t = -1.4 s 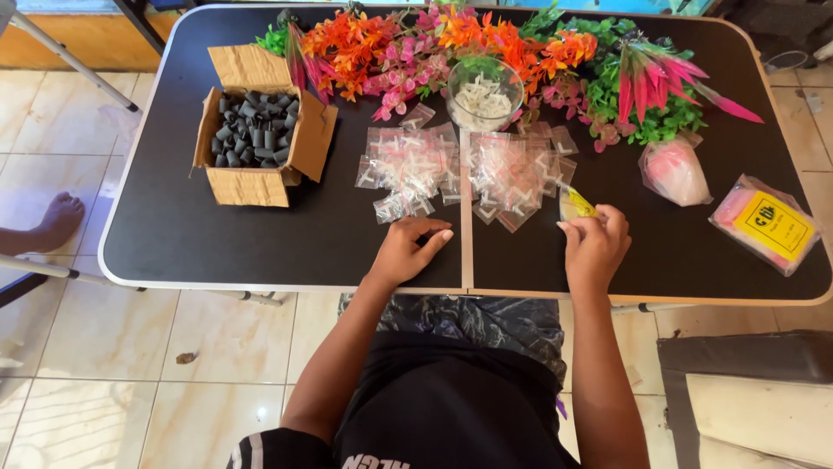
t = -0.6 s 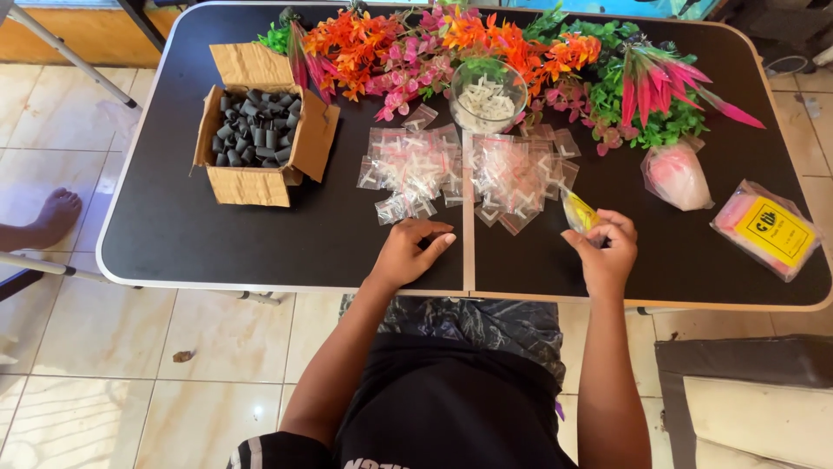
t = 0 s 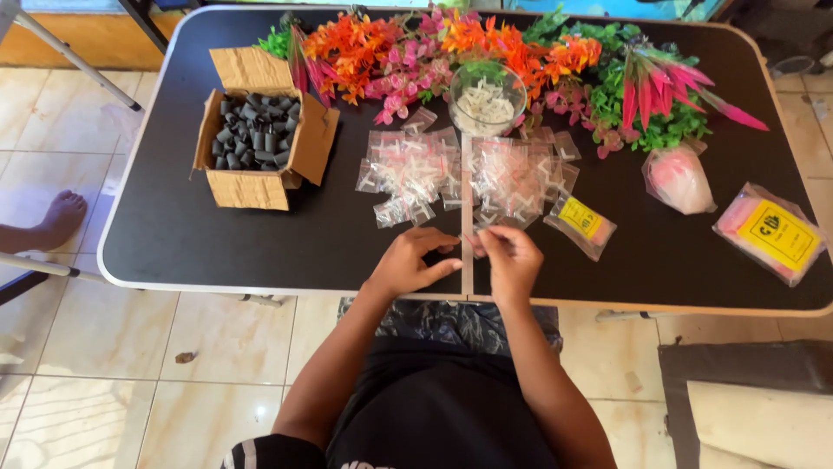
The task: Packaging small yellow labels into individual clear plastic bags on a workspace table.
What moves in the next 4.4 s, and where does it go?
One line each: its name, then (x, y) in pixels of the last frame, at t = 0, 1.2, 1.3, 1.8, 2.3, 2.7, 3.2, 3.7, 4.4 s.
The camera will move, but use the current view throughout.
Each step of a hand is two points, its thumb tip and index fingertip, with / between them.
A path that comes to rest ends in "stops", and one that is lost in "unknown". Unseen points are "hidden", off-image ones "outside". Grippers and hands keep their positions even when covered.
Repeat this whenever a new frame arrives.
left hand: (461, 262)/(460, 241) (461, 247)/(460, 247) (461, 249)/(461, 248) (459, 245)/(458, 251) (459, 246)/(458, 253) (462, 250)/(457, 254) (468, 259)/(455, 222) (470, 264)/(464, 236) (461, 250)/(463, 242)
right hand: (477, 232)/(486, 229) (446, 253)/(456, 243) (448, 253)/(457, 246) (459, 249)/(458, 249) (461, 254)/(460, 258) (471, 254)/(471, 257) (477, 243)/(473, 244) (471, 250)/(467, 252) (468, 247)/(468, 248)

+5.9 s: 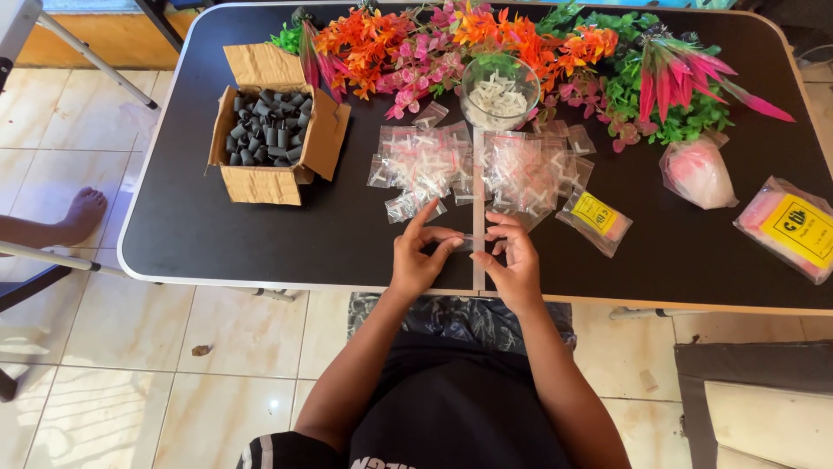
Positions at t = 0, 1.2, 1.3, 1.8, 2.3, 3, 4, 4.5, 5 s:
left hand: (456, 240)/(433, 194) (465, 249)/(451, 207) (464, 246)/(450, 207) (463, 246)/(450, 204) (462, 244)/(452, 205) (482, 259)/(464, 208) (485, 256)/(480, 224) (480, 246)/(476, 221) (479, 248)/(476, 228)
right hand: (471, 251)/(489, 232) (478, 238)/(480, 246) (477, 238)/(478, 245) (487, 235)/(483, 240) (486, 236)/(482, 241) (484, 233)/(482, 235) (480, 238)/(481, 234) (485, 239)/(468, 227) (479, 247)/(465, 233)

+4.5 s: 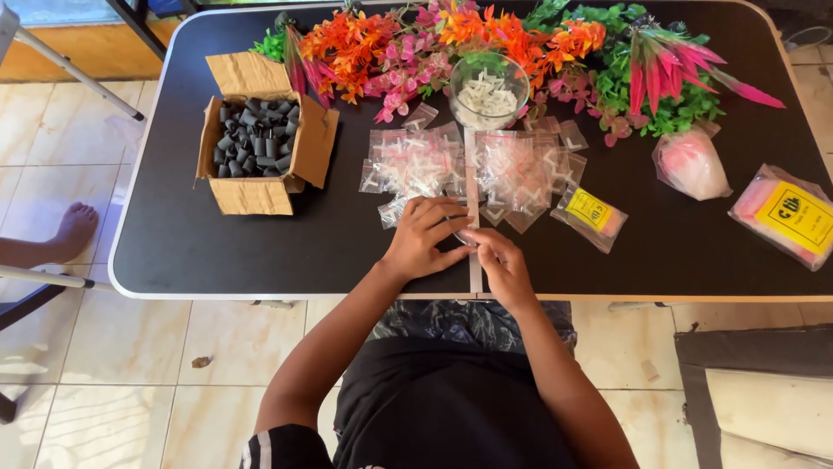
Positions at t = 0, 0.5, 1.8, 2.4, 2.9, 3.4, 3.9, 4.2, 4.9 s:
small clear zip bag: (465, 236) (466, 239) (458, 241) (453, 238) (449, 225) (446, 217) (447, 217) (447, 216) (451, 225)
small white plastic connector: hidden hidden hidden hidden hidden hidden (472, 82) (488, 87) (473, 217)
left hand: (476, 249)/(471, 223) (476, 250)/(471, 230) (471, 258)/(473, 222) (466, 257)/(469, 223) (466, 240)/(459, 213) (463, 229)/(456, 206) (464, 227)/(456, 204) (464, 228)/(455, 201) (465, 236)/(458, 211)
right hand: (481, 241)/(463, 230) (475, 249)/(461, 235) (465, 249)/(459, 240) (461, 254)/(463, 237) (509, 158)/(512, 165) (477, 100)/(478, 98) (475, 87)/(469, 91) (491, 86)/(485, 79) (475, 217)/(473, 211)

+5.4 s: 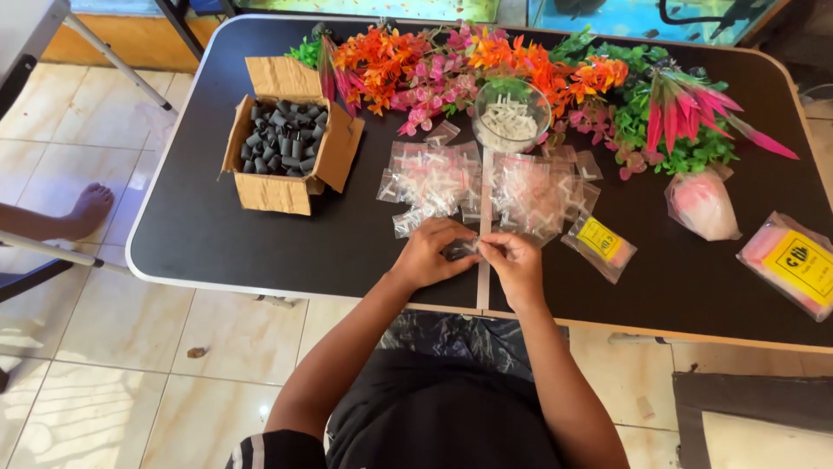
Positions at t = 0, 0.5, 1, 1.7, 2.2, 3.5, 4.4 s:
small clear zip bag: (465, 248) (465, 243) (468, 248) (471, 243) (469, 246) (529, 201) hidden
left hand: (479, 257)/(475, 237) (475, 256)/(473, 231) (474, 254)/(478, 233) (472, 246)/(474, 227) (470, 240)/(473, 240) (469, 252)/(458, 201) (477, 264)/(477, 246)
right hand: (479, 243)/(482, 236) (475, 250)/(470, 242) (471, 250)/(467, 251) (474, 249)/(474, 245) (476, 252)/(477, 249) (534, 202)/(533, 202) (598, 260)/(586, 255)

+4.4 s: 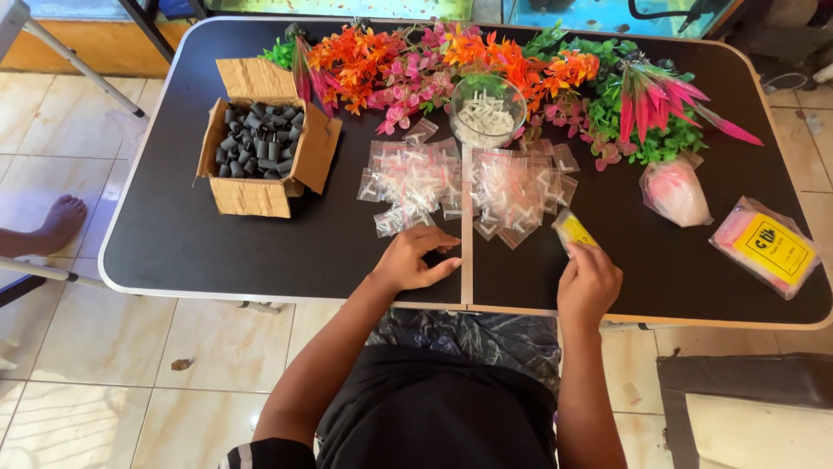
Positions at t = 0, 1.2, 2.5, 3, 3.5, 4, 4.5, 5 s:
small clear zip bag: hidden hidden hidden (476, 257) (456, 240) (460, 243) (460, 258) (465, 256)
left hand: (459, 261)/(459, 243) (458, 263)/(457, 246) (459, 266)/(457, 246) (462, 283)/(463, 234) (444, 235)/(445, 211) (467, 264)/(444, 255) (472, 267)/(457, 259) (465, 259)/(466, 259)
right hand: (578, 252)/(566, 248) (556, 258)/(550, 249) (589, 242)/(587, 241) (470, 248)/(474, 242) (467, 247)/(465, 244) (472, 244)/(471, 252) (457, 255)/(466, 264) (466, 250)/(468, 269)

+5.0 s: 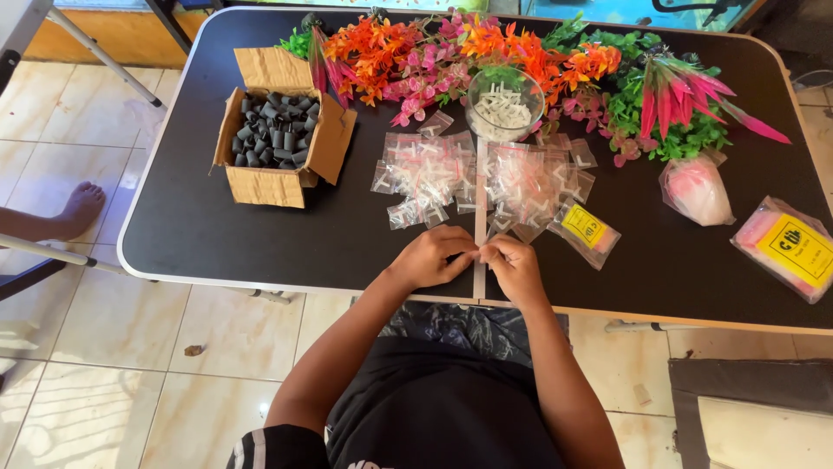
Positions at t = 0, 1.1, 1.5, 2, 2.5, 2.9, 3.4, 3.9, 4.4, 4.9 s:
left hand: (477, 254)/(478, 253) (474, 246)/(477, 241) (473, 246)/(470, 243) (478, 248)/(476, 248) (475, 247)/(464, 250) (484, 263)/(484, 238) (485, 263)/(479, 235) (482, 258)/(476, 231) (483, 263)/(477, 242) (483, 261)/(475, 240)
right hand: (478, 244)/(480, 264) (487, 241)/(485, 252) (476, 249)/(477, 241) (484, 248)/(480, 243) (486, 250)/(482, 245) (486, 252)/(480, 246) (481, 252)/(483, 237) (486, 248)/(475, 241) (474, 261)/(467, 249) (471, 260)/(462, 254)

